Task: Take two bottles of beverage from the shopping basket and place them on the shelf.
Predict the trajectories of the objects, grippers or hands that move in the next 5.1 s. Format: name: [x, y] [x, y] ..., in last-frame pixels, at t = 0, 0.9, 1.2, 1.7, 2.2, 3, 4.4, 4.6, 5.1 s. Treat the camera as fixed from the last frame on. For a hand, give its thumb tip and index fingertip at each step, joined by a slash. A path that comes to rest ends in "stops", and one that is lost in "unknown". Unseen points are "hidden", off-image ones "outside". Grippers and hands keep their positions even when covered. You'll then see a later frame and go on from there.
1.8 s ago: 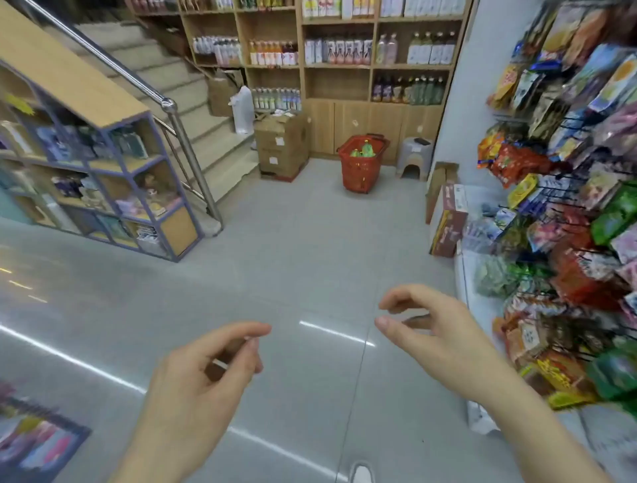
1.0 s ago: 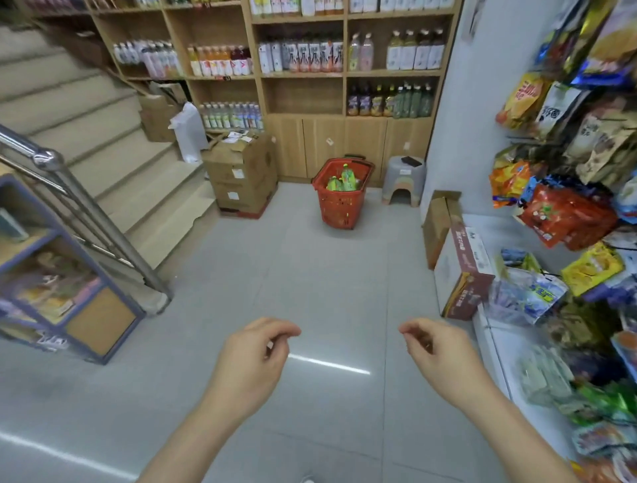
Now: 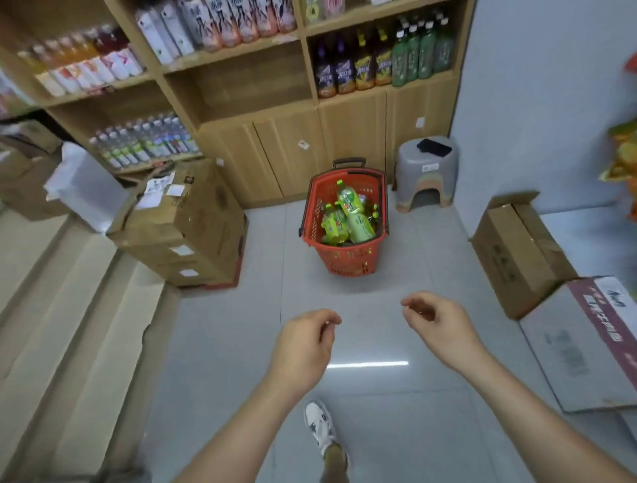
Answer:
large green plum tea bottle: [349, 201] [349, 201] [348, 198] [351, 204] [346, 200] [346, 209] [268, 91] stops
large green plum tea bottle: [334, 227] [334, 227] [334, 227] [334, 227] [334, 227] [324, 205] [252, 100] [249, 95] [247, 94]
left hand: [327, 326]/[339, 322] [314, 173]/[319, 168] [333, 177]/[337, 173] [343, 178]/[344, 179] [334, 166]/[338, 164] [314, 206]/[330, 192] [253, 99]/[260, 85] [254, 112]/[249, 91] [253, 102]/[237, 84]
right hand: [404, 314]/[400, 311] [330, 172]/[348, 172] [332, 181]/[351, 179] [332, 193]/[354, 185] [332, 177]/[348, 182] [336, 181]/[356, 195] [257, 85]/[275, 82] [258, 90]/[275, 83] [262, 87]/[274, 79]

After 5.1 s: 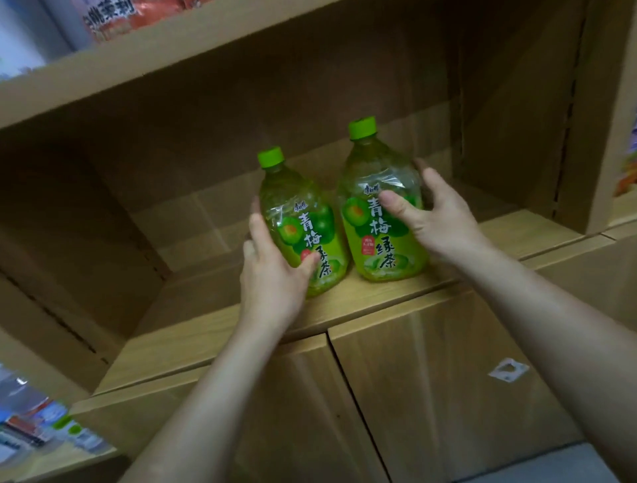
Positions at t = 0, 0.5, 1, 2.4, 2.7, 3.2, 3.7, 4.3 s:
large green plum tea bottle: [381, 207] [367, 214] [367, 214] [367, 214] [367, 214] [367, 214] [367, 214] hidden
large green plum tea bottle: [302, 227] [299, 230] [299, 230] [299, 230] [299, 230] [299, 230] [299, 230] [289, 230]
large green grape tea bottle: hidden hidden hidden outside outside [485, 310] [421, 228] [347, 222]
left hand: [322, 254]/[256, 196] [399, 286]/[404, 252] outside unknown
right hand: [378, 190]/[403, 161] [399, 240]/[408, 188] unknown

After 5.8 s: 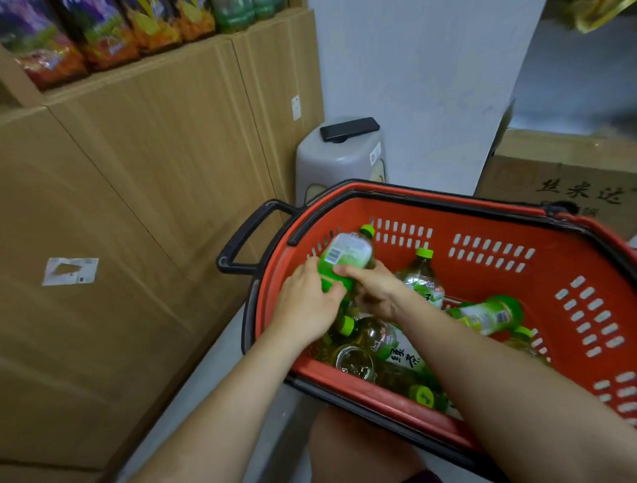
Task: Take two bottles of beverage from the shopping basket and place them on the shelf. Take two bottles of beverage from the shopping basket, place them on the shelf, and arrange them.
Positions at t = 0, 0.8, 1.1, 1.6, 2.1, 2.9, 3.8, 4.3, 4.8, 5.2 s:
large green tea bottle with white-green label: [345, 259] [296, 244] [276, 241] outside hidden hidden hidden hidden hidden hidden
small green tea bottle with white-green label: [398, 349] [400, 358] [374, 276] outside hidden outside outside outside stops
small green tea bottle with white-green label: hidden hidden hidden hidden hidden hidden hidden hidden [462, 359] [452, 349]
left hand: [343, 280]/[324, 257] [332, 281]/[257, 219] [317, 275]/[236, 213] [31, 290]/outside unknown
right hand: [329, 269]/[351, 261] [344, 343]/[351, 320] [350, 245]/[353, 219] outside/[31, 101] unknown

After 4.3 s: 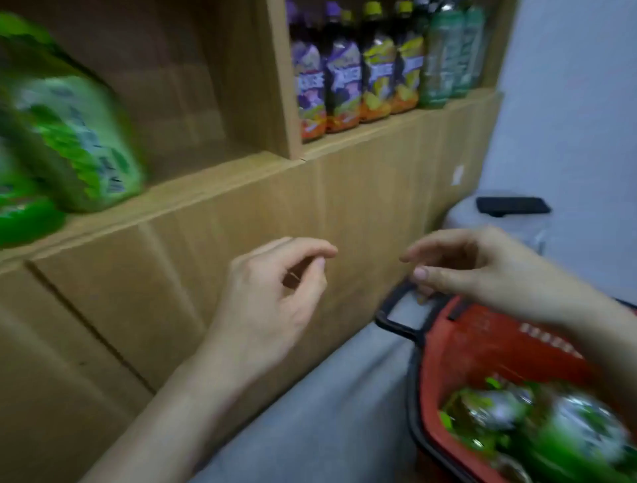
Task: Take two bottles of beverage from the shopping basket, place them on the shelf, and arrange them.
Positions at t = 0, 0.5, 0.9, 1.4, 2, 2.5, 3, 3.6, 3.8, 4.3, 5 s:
small yellow-green plum tea bottle: hidden outside outside [564, 332] [363, 259] [2, 104] [40, 110] [135, 92] [146, 87] [154, 100] [177, 120]
small green tea bottle with white-green label: hidden outside outside outside [484, 318] [80, 81] [81, 87] [200, 82] [203, 79] [193, 64] [204, 85]
left hand: [322, 260]/[340, 255] [602, 475]/[586, 463] [557, 482]/[527, 447] [490, 341]/[499, 312] [413, 294]/[386, 250] [43, 119]/outside [112, 149]/outside [195, 142]/[73, 56] [200, 140]/[95, 46] [129, 138]/[112, 59] [194, 145]/[196, 147]
right hand: [409, 275]/[398, 265] outside/[596, 452] outside/[590, 451] outside/[623, 326] [447, 237]/[438, 238] outside [75, 85]/[113, 35] [206, 136]/[214, 102] [209, 132]/[227, 89] [174, 138]/[229, 74] [195, 135]/[221, 98]

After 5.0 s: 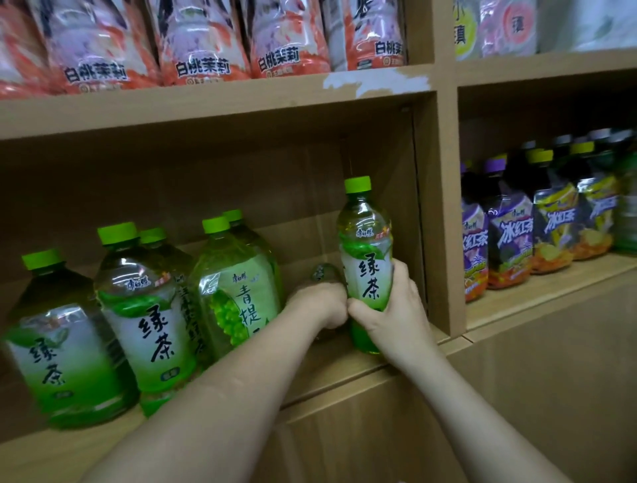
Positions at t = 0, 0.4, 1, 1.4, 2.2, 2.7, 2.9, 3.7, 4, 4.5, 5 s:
large green grape tea bottle: [237, 297] [237, 297] [237, 297] [237, 297] [237, 297] [237, 297] [237, 297] [227, 304] [213, 308] [195, 320] [195, 320]
small green tea bottle with white-green label: [147, 324] [147, 324] [147, 324] [147, 324] [147, 324] [147, 324] [147, 324] [155, 326] [103, 291] [245, 278] [347, 271]
small yellow-green plum tea bottle: [324, 277] [333, 255] [316, 247] [316, 251] [305, 235] [300, 235] [299, 238] stops
small green tea bottle with white-green label: [367, 265] [368, 255] [357, 245] [354, 246] [342, 239] [341, 235] [342, 233] [330, 224] stops
left hand: [339, 306]/[338, 302] [337, 276]/[315, 264] [345, 284]/[295, 257] [337, 299]/[295, 244] [318, 275]/[324, 255] [329, 281]/[320, 259] [330, 286]/[319, 260] [196, 350]/[128, 308] [163, 335]/[103, 291] [288, 313]/[223, 267] [364, 312]/[340, 275]
right hand: [347, 307]/[376, 265] [351, 285]/[385, 258] [350, 277]/[371, 252] [352, 270]/[374, 249] [353, 265]/[352, 241] [344, 271]/[345, 248] [345, 274]/[343, 259] [199, 326]/[263, 250] [187, 335]/[248, 258] [268, 368]/[274, 277] [341, 325]/[368, 258]

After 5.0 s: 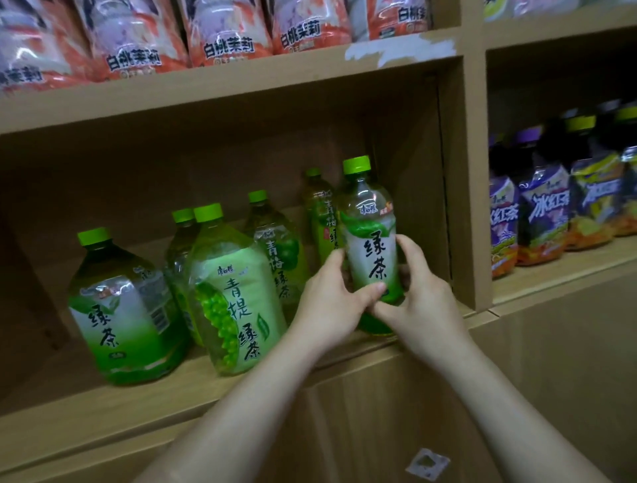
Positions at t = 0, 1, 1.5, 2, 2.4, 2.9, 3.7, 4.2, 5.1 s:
large green grape tea bottle: [234, 297] [234, 297] [234, 297] [234, 297] [228, 296] [213, 298] [107, 331] stops
large green tea bottle with white-green label: [124, 314] [124, 314] [124, 314] [124, 314] [124, 314] [135, 307] [31, 332] [28, 324] [51, 301]
small green tea bottle with white-green label: [370, 247] [378, 225] [377, 216] [380, 215] [380, 215] [380, 215] [380, 215] hidden hidden
left hand: [387, 284]/[363, 250] [352, 242]/[335, 222] [386, 240]/[368, 237] [304, 245]/[291, 213] [235, 317]/[183, 259] [165, 320]/[63, 285] [57, 344]/outside outside [53, 358]/[40, 300]
right hand: [364, 298]/[391, 232] [375, 261]/[397, 233] [392, 269]/[396, 229] [334, 260]/[363, 216] [201, 314]/[258, 241] [169, 325]/[245, 243] [51, 365]/[96, 261] outside/[29, 275] [36, 303]/[59, 277]

